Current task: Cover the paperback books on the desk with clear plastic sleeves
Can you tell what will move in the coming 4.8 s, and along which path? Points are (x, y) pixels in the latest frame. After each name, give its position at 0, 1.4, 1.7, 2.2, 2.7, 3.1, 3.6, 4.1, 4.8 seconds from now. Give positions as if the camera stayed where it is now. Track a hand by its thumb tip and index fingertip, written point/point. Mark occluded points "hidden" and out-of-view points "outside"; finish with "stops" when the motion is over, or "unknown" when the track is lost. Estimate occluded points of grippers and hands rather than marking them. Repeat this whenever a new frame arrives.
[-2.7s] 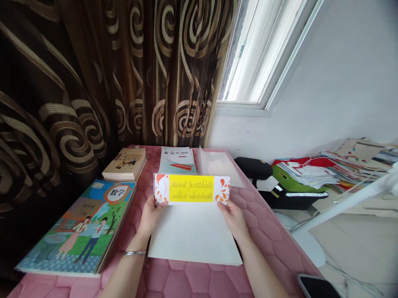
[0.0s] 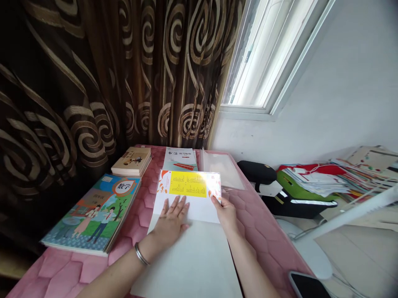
left hand: (186, 222)/(190, 204) (172, 208)/(175, 197) (189, 196)/(187, 186) (189, 199)/(186, 186) (178, 192)/(173, 182) (170, 191)/(164, 182) (189, 197)/(189, 186) (169, 200)/(165, 191) (165, 211)/(165, 203)
right hand: (212, 196)/(211, 196) (194, 215)/(194, 205) (194, 215)/(194, 205) (178, 189)/(182, 183) (195, 192)/(201, 186) (198, 193)/(204, 186) (184, 191)/(185, 184) (200, 195)/(207, 188) (160, 186)/(168, 187)

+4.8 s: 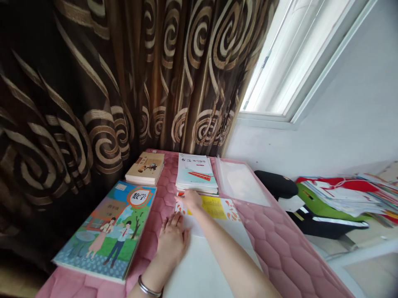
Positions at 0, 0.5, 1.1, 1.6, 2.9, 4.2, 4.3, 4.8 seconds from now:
left hand: (186, 229)/(184, 217) (186, 229)/(182, 216) (185, 229)/(183, 217) (185, 228)/(183, 217) (250, 239)/(235, 221) stops
right hand: (176, 196)/(184, 197) (175, 209)/(181, 210) (176, 202)/(182, 204) (178, 191)/(182, 196) (234, 215)/(240, 217) (233, 212)/(240, 214) (235, 221)/(241, 218) (230, 201)/(238, 208)

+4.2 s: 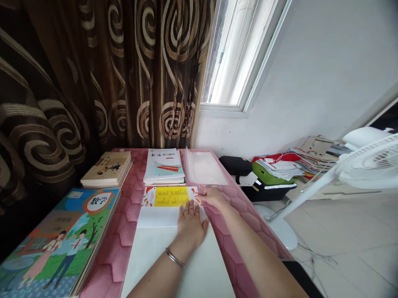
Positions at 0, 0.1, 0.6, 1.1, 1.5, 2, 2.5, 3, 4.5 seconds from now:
yellow paperback book with orange patterned borders in a clear sleeve: (173, 234) (173, 234) (173, 234) (173, 234) (173, 234) (174, 235) (172, 245) (180, 239) (160, 233)
left hand: (207, 218)/(197, 205) (208, 218)/(197, 205) (208, 219)/(197, 205) (181, 240)/(175, 219) (202, 287)/(205, 264) unknown
right hand: (197, 197)/(203, 199) (199, 205)/(204, 202) (194, 188)/(202, 193) (196, 189)/(202, 191) (171, 197)/(169, 192) (166, 202)/(171, 188) (179, 206)/(182, 194) unknown

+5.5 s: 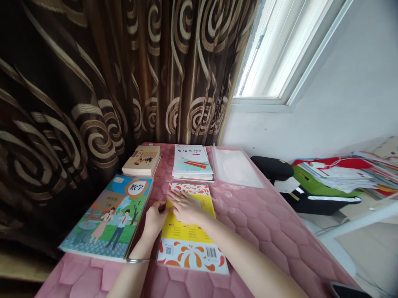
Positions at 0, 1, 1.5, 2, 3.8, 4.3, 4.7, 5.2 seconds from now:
yellow paperback book with orange patterned borders in a clear sleeve: (192, 221) (191, 220) (190, 220) (194, 220) (205, 232) (209, 233) (206, 224) (205, 213)
left hand: (168, 208)/(169, 203) (167, 208)/(169, 204) (167, 211)/(163, 212) (170, 211)/(169, 212) (235, 242)/(234, 224) (180, 210)/(176, 205) (182, 204)/(180, 202) (178, 198)/(177, 192)
right hand: (172, 208)/(167, 196) (174, 249)/(175, 221) (207, 219)/(210, 206) (213, 203)/(214, 207) unknown

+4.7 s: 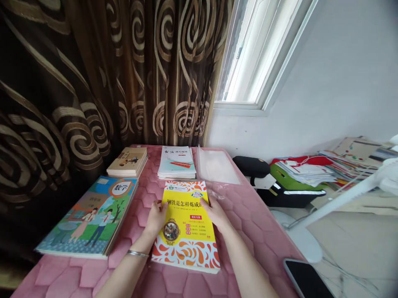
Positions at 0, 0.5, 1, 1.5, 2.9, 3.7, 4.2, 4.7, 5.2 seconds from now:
yellow paperback book with orange patterned borders in a clear sleeve: (185, 219) (184, 208) stops
left hand: (164, 202)/(163, 201) (161, 196)/(160, 191) (193, 206)/(189, 193) (172, 204)/(170, 192) (189, 251)/(198, 231) (169, 242)/(176, 222) (166, 241)/(172, 225) (161, 240)/(167, 231) (172, 244)/(175, 236)

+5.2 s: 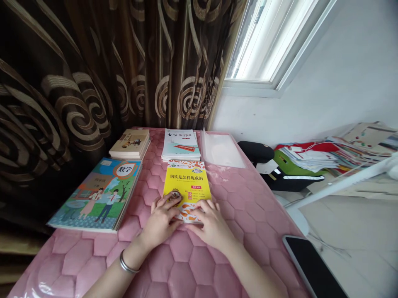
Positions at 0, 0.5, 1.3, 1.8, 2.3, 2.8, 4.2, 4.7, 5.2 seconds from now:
yellow paperback book with orange patterned borders in a clear sleeve: (188, 189) (188, 189) (189, 188) (189, 189) (188, 189) (188, 188) (187, 189) (186, 193) (187, 201)
left hand: (177, 221)/(181, 215) (167, 218)/(171, 214) (163, 220)/(170, 213) (165, 220)/(175, 213) (189, 221)/(193, 221) (175, 219)/(178, 216) (166, 221)/(173, 205) (157, 220)/(168, 205) (146, 200)/(145, 192)
right hand: (189, 225)/(191, 217) (198, 222)/(195, 216) (215, 224)/(207, 215) (215, 223)/(207, 217) (201, 225)/(200, 219) (197, 222)/(194, 218) (198, 169)/(197, 165) (195, 166)/(199, 167) (216, 187)/(221, 195)

